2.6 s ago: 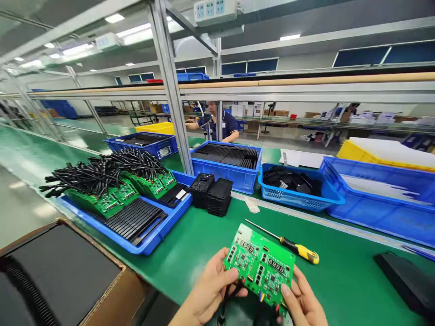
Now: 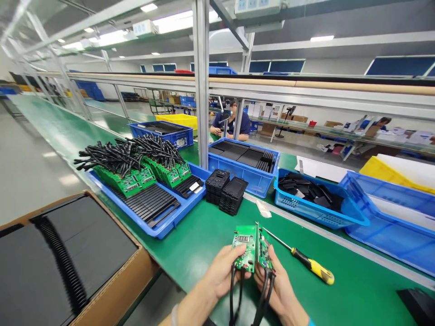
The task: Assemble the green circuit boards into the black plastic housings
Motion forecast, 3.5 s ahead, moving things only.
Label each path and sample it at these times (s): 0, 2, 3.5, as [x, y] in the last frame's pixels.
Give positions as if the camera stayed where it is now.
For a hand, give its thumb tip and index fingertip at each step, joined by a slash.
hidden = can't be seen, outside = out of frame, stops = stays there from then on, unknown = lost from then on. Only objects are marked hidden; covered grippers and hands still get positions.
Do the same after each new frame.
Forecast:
green circuit board with cables: [244, 248] hidden [201, 223]
green circuit board with cables: [264, 252] hidden [224, 234]
green circuit board with cables: hidden [212, 226] [251, 261]
green circuit board with cables: hidden [233, 223] [275, 262]
left hand: [249, 242]/[248, 251] [203, 223]/[192, 225] [266, 268]/[261, 274]

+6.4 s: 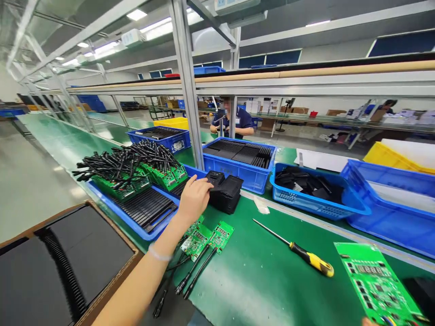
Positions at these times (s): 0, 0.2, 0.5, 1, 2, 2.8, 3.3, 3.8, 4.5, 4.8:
green circuit board with cables: hidden [336, 290] [283, 289] [268, 291] [266, 296] [265, 293] [266, 293] [265, 288] stops
black plastic housing shell: [213, 179] [241, 246] [252, 283] [272, 312] [265, 314] [266, 312] [268, 312] [268, 307] stops
left hand: [207, 191]/[214, 188] [251, 273]/[267, 269] outside/[293, 309] [261, 306]/[275, 280] outside/[275, 289] outside/[274, 289] [266, 323]/[275, 298] [265, 302]/[278, 296] outside/[275, 297] outside/[273, 299]

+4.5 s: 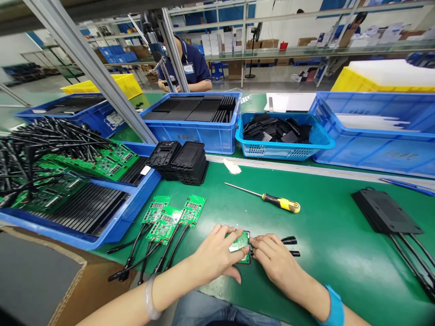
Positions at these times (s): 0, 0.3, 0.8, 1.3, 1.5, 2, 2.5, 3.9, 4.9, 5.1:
yellow and black screwdriver: [272, 199] [272, 199] [266, 198] [266, 221] [244, 221] [226, 246] [260, 277] [280, 202] stops
green circuit board with cables: [238, 247] [239, 245] [238, 243] [228, 241] [227, 241] [220, 234] [232, 245] [248, 221] [250, 227] hidden
black plastic housing shell: [242, 261] [241, 258] [240, 251] [229, 245] [228, 245] [217, 230] [233, 247] [249, 224] [254, 226] [238, 245]
black plastic housing cover: hidden hidden hidden hidden hidden hidden hidden [178, 153] [223, 237] [228, 249]
left hand: [241, 287]/[249, 248] [242, 279]/[248, 250] [248, 264]/[249, 247] outside/[247, 246] outside/[246, 247] outside/[246, 248] [238, 295]/[239, 222] [220, 187]/[210, 156] [202, 215]/[243, 212] [220, 264]/[224, 206]
right hand: [254, 255]/[249, 254] [255, 254]/[249, 255] [268, 209]/[265, 201] [246, 218]/[253, 218] [230, 222]/[234, 226] [207, 245]/[207, 248] [238, 270]/[234, 272] [265, 224]/[248, 225] [257, 248]/[252, 217] [243, 265]/[240, 227]

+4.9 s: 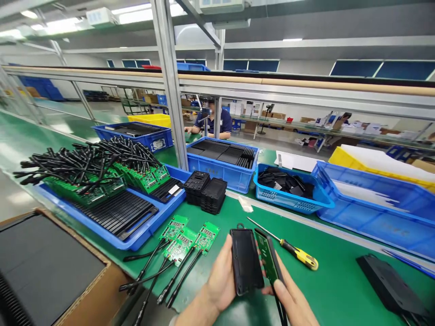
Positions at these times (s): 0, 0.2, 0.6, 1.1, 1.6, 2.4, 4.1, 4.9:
green circuit board with cables: [206, 236] [206, 236] [206, 236] [206, 236] [206, 236] [206, 236] [206, 223] [233, 250]
black plastic housing shell: [271, 258] [258, 271] [255, 272] [251, 274] [258, 264] [265, 284] hidden hidden
black plastic housing cover: [246, 260] [249, 272] [246, 273] [237, 271] [257, 246] [267, 289] hidden [381, 264]
left hand: [232, 235]/[262, 243] [251, 274]/[248, 233] [252, 295]/[245, 237] [250, 309]/[252, 246] [243, 264]/[238, 253] [274, 303]/[264, 284] [202, 234]/[206, 233] [190, 197]/[197, 195]
right hand: [273, 278]/[267, 250] [259, 296]/[258, 258] [258, 311]/[254, 262] unknown

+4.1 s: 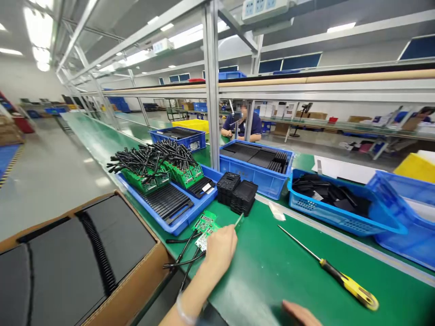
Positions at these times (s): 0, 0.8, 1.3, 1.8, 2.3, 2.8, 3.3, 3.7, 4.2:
green circuit board with cables: [237, 223] [264, 255] [288, 284] [283, 302] [285, 316] [282, 306] [281, 303] stops
black plastic housing shell: [229, 179] [231, 181] [285, 310] outside outside [288, 322] [287, 319] stops
left hand: [233, 232]/[236, 232] [224, 195]/[230, 194] outside/[293, 312] [276, 316]/[295, 292] outside/[299, 314] outside/[294, 305] outside/[292, 303] outside/[291, 303] outside/[291, 304]

